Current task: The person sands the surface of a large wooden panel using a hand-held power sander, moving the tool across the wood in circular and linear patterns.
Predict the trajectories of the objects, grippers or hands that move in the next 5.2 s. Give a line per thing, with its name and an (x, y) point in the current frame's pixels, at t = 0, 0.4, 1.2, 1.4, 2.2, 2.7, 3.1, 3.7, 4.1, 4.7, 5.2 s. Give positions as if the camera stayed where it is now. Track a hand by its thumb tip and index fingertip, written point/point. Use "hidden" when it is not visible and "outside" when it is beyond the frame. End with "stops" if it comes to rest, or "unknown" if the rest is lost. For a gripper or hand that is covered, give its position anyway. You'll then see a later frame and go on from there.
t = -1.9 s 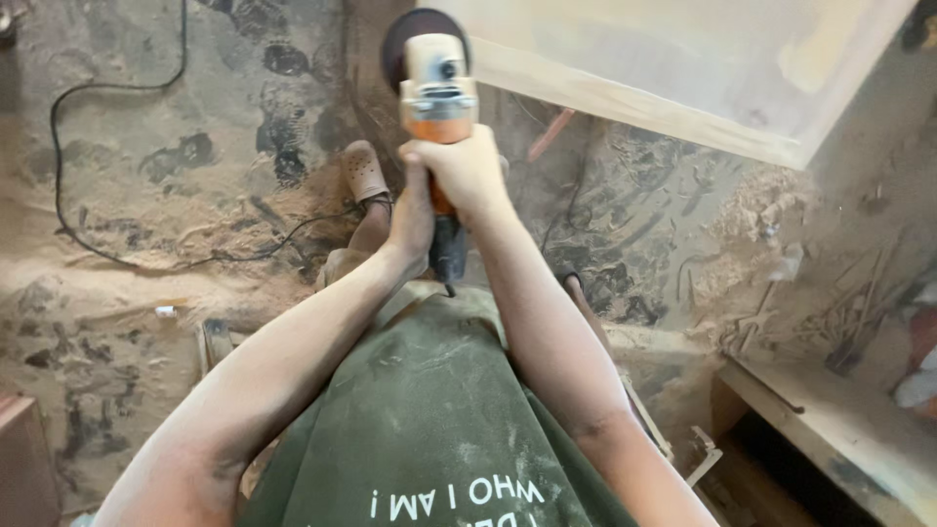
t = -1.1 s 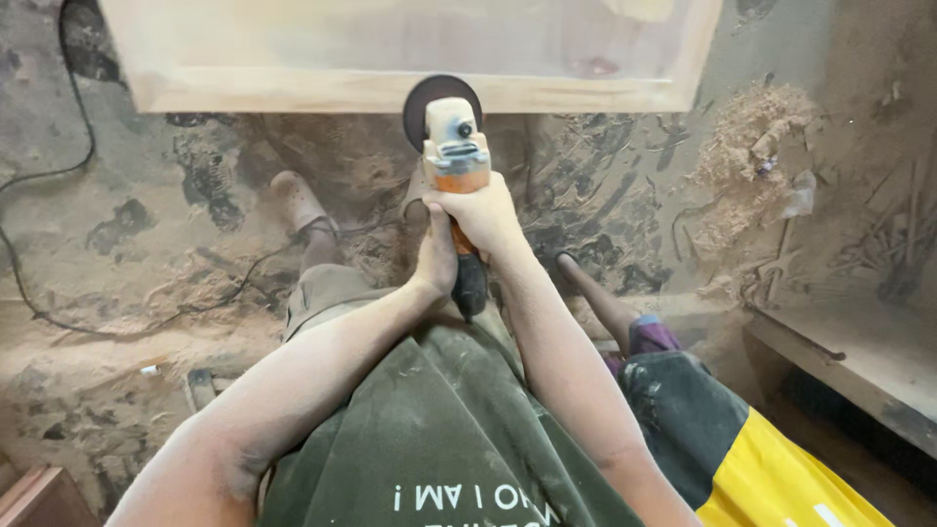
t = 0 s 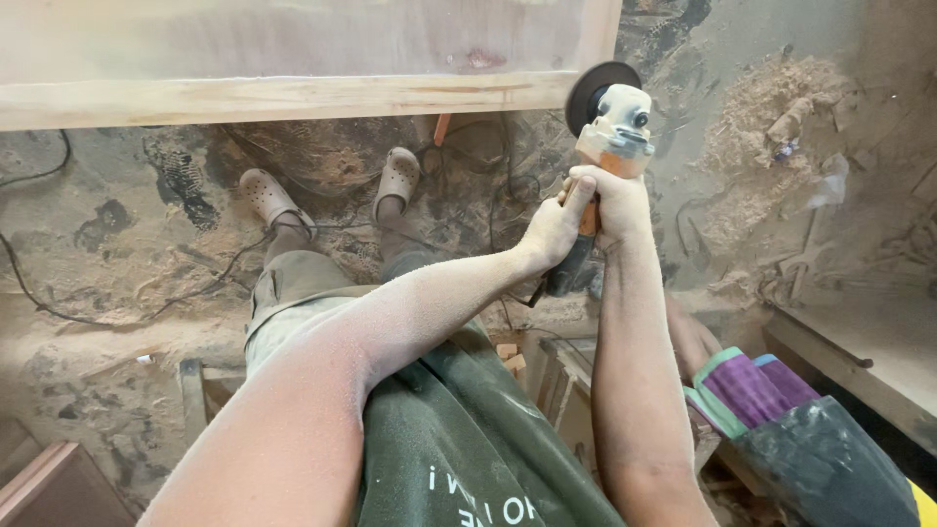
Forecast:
orange and grey corded disc sander: (608, 164) (568, 156) (387, 158) (327, 151) (80, 157) (116, 171) (191, 178) (422, 161) (229, 150) (48, 171) (197, 167)
left hand: (589, 182)/(589, 208) (547, 172)/(558, 198) (366, 178)/(418, 192) (312, 175)/(376, 192) (67, 193)/(178, 198) (100, 203)/(203, 215) (175, 213)/(263, 212) (400, 181)/(440, 209) (213, 174)/(298, 199) (31, 207)/(141, 188) (175, 193)/(265, 219)
right hand: (580, 171)/(583, 163) (539, 164)/(537, 163) (343, 169)/(351, 163) (277, 168)/(285, 159) (17, 191)/(40, 167) (46, 199)/(69, 181) (129, 214)/(153, 197) (383, 170)/(388, 169) (173, 170)/(187, 161) outside/(13, 179) (143, 189)/(164, 180)

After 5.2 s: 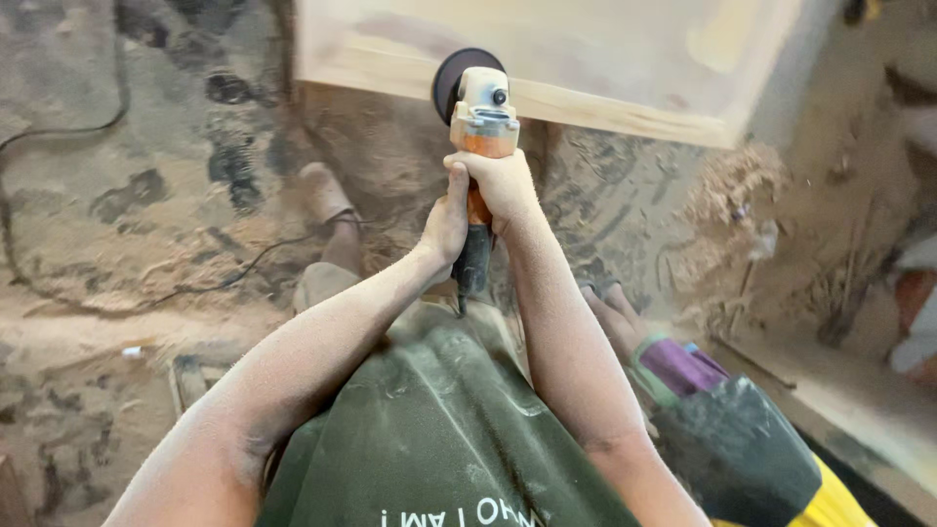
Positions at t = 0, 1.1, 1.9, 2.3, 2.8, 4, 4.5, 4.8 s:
orange and grey corded disc sander: (482, 148) (726, 174) (598, 154) (535, 131) (432, 114) (563, 185) (666, 195) (720, 191)
left hand: (453, 167)/(490, 201) (708, 185)/(686, 211) (580, 168)/(576, 191) (515, 148)/(531, 171) (403, 139)/(456, 159) (526, 208)/(540, 212) (632, 209)/(639, 222) (700, 203)/(688, 231)
right hand: (452, 158)/(459, 154) (719, 173)/(714, 171) (578, 159)/(579, 154) (508, 139)/(506, 136) (392, 128)/(400, 113) (573, 199)/(577, 185) (671, 200)/(672, 190) (713, 197)/(716, 186)

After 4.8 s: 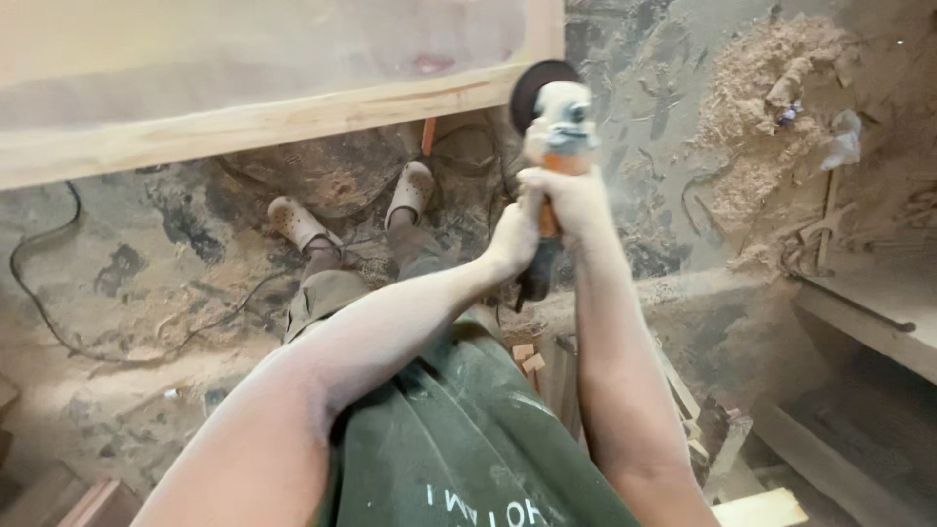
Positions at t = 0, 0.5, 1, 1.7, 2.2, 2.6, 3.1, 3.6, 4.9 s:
orange and grey corded disc sander: (558, 161) (474, 165) (303, 185) (40, 238) (218, 216) (368, 204) (101, 220) (284, 189) (352, 191)
left hand: (533, 183)/(558, 212) (458, 188)/(489, 205) (292, 211)/(359, 220) (47, 278)/(124, 233) (209, 247)/(288, 242) (359, 223)/(400, 252) (83, 258)/(173, 226) (264, 217)/(342, 236) (327, 213)/(385, 252)
right hand: (529, 177)/(538, 159) (435, 179)/(442, 167) (255, 215)/(263, 195) outside/(14, 263) (158, 252)/(175, 235) (317, 223)/(331, 211) (55, 260)/(83, 240) (236, 217)/(253, 202) (309, 206)/(321, 200)

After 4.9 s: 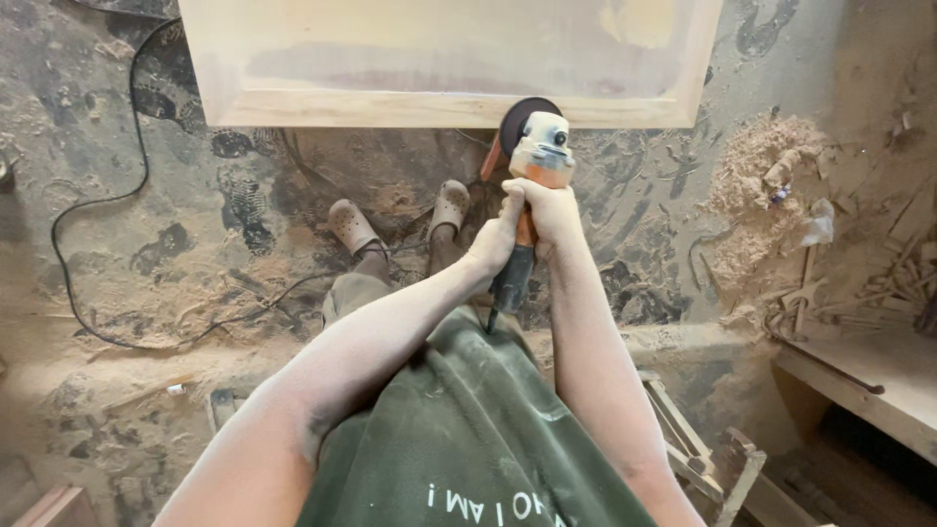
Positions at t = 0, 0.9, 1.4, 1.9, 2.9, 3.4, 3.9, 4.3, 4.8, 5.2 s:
orange and grey corded disc sander: (537, 177) (545, 176) (641, 157) (500, 143) (375, 156) (454, 169) (600, 164) (658, 158) (480, 152) (283, 175)
left hand: (512, 192)/(532, 238) (520, 196)/(553, 218) (627, 168)/(623, 200) (481, 163)/(509, 191) (345, 180)/(392, 179) (427, 189)/(474, 206) (580, 181)/(591, 220) (646, 168)/(636, 205) (459, 175)/(494, 205) (266, 210)/(317, 187)
right hand: (508, 183)/(512, 180) (526, 188)/(528, 180) (623, 159)/(619, 158) (472, 152)/(475, 151) (334, 172)/(348, 168) (424, 183)/(432, 178) (576, 171)/(580, 168) (640, 160)/(633, 163) (448, 167)/(453, 159) (251, 206)/(273, 190)

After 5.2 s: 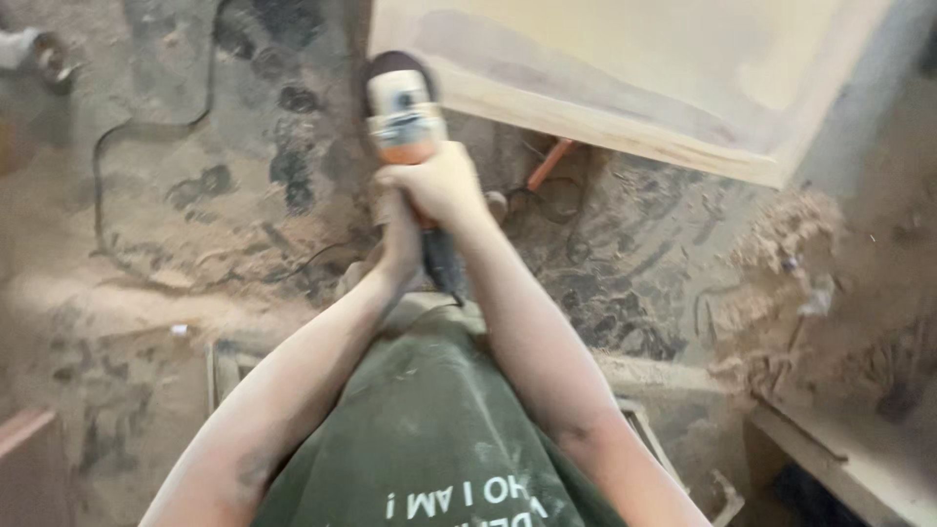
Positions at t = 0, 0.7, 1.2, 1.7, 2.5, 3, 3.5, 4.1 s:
orange and grey corded disc sander: (411, 152) (710, 226) (700, 237) (366, 180) (613, 223) (745, 263) (605, 223) (629, 215)
left hand: (384, 183)/(424, 168) (691, 235)/(670, 262) (676, 261)/(669, 266) (420, 245)/(416, 220) (596, 290)/(591, 261) (714, 323)/(713, 291) (617, 273)/(615, 245) (623, 276)/(621, 256)
right hand: (388, 177)/(404, 165) (698, 229)/(693, 226) (674, 235)/(678, 231) (348, 209)/(366, 175) (594, 232)/(603, 222) (725, 263)/(726, 259) (595, 246)/(605, 222) (618, 232)/(628, 216)

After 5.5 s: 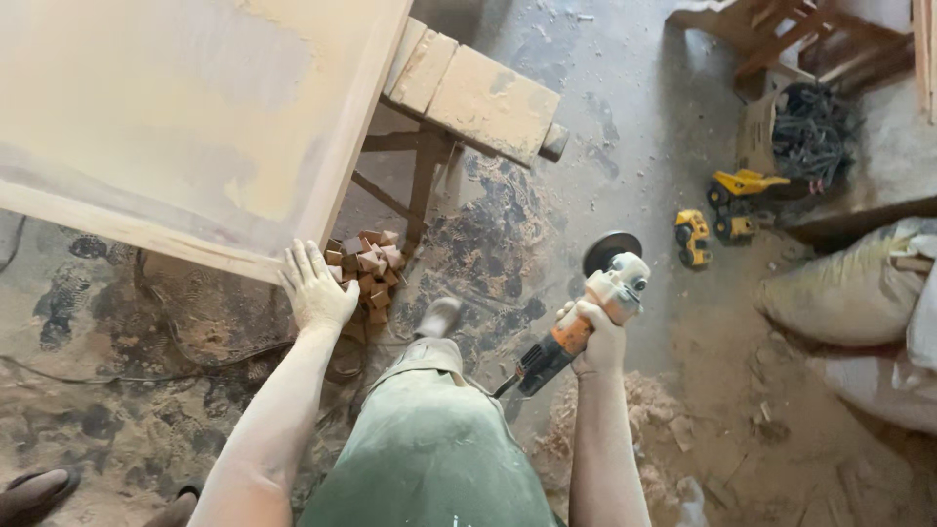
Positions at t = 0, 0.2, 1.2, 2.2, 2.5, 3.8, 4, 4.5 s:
orange and grey corded disc sander: (593, 310) (620, 264) outside (403, 116) (385, 175) (406, 45) (391, 75) (366, 155)
left hand: (353, 281)/(304, 241) (356, 268)/(305, 233) (471, 272)/(466, 277) (453, 170)/(458, 172) (420, 194)/(432, 181) (425, 60)/(467, 65) (409, 87)/(446, 91) (388, 173)/(429, 162)
right hand: (582, 307)/(582, 297) (612, 257)/(612, 249) outside (418, 136)/(410, 134) (393, 177)/(397, 176) (408, 60)/(401, 61) (391, 90)/(383, 89) (368, 177)/(369, 174)

